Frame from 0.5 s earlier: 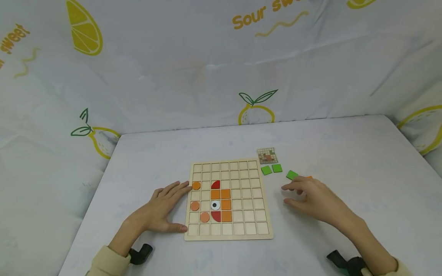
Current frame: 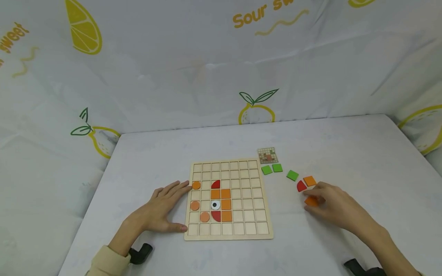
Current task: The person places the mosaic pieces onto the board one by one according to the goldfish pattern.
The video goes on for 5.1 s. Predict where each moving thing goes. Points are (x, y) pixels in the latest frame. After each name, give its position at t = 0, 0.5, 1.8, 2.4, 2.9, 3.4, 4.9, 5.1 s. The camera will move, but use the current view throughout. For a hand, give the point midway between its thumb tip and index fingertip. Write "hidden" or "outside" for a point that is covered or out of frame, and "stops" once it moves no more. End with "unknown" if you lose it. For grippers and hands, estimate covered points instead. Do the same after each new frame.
orange square tile: (311, 202) (312, 201) (246, 191) (234, 192) stops
right hand: (310, 204) (316, 205) (250, 195) (240, 194) (240, 195) (240, 195) (303, 189) (314, 190)

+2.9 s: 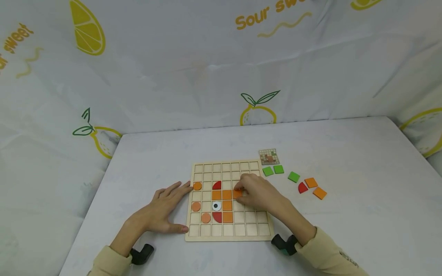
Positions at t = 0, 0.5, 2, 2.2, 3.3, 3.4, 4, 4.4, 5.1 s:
orange square tile: (320, 193) (320, 193) (320, 193) (320, 193) (320, 192) (320, 193) (307, 191) (295, 191) (258, 197)
right hand: (242, 196) (242, 196) (304, 191) (316, 192) (327, 197) (326, 197) (311, 196) (298, 197) (262, 201)

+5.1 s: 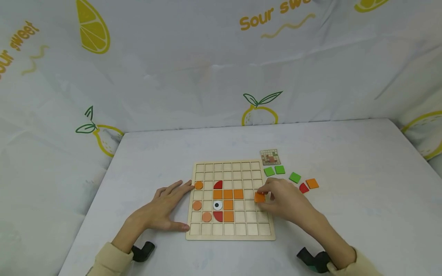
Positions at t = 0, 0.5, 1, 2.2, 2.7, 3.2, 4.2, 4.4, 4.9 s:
orange square tile: (260, 197) (243, 202) (239, 204) stops
orange square tile: (312, 183) (312, 183) (312, 183) (312, 183) (312, 184) (312, 187) (279, 192) (268, 197) (248, 208)
right hand: (263, 201) (247, 206) (244, 208) (310, 188) (316, 192) (316, 191) (282, 196) (270, 200) (250, 212)

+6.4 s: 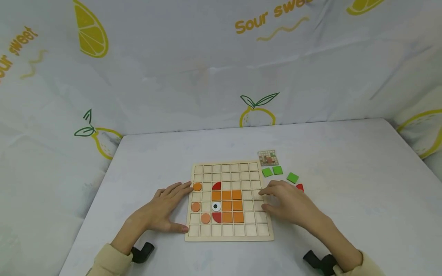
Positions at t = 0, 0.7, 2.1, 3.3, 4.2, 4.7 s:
red quarter-circle tile: (300, 187) (301, 190) (294, 201) (272, 209) (249, 217) (249, 216)
right hand: (267, 204) (303, 197) (298, 206) (274, 216) (251, 221) (252, 214)

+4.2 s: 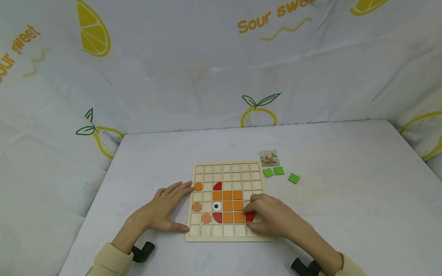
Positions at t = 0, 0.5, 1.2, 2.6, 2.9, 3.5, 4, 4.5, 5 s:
green square tile: (269, 172) (269, 172) (268, 173) (267, 176) (259, 179) (249, 184) stops
right hand: (252, 222) (253, 215) (270, 176) (270, 178) (263, 181) (254, 186) (252, 186) (252, 187) (273, 174)

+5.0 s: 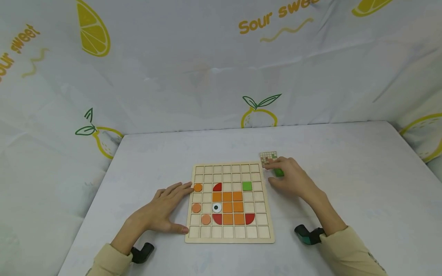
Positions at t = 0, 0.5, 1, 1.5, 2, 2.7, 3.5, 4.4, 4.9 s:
green square tile: (279, 172) (278, 174) (277, 175) (265, 178) (258, 185) stops
green square tile: (295, 179) (295, 179) (295, 179) (295, 179) (295, 179) (295, 179) (294, 180) (283, 177) (262, 174)
right hand: (273, 175) (280, 176) (280, 178) (268, 181) (262, 187) (263, 186) (296, 182) (285, 179) (266, 177)

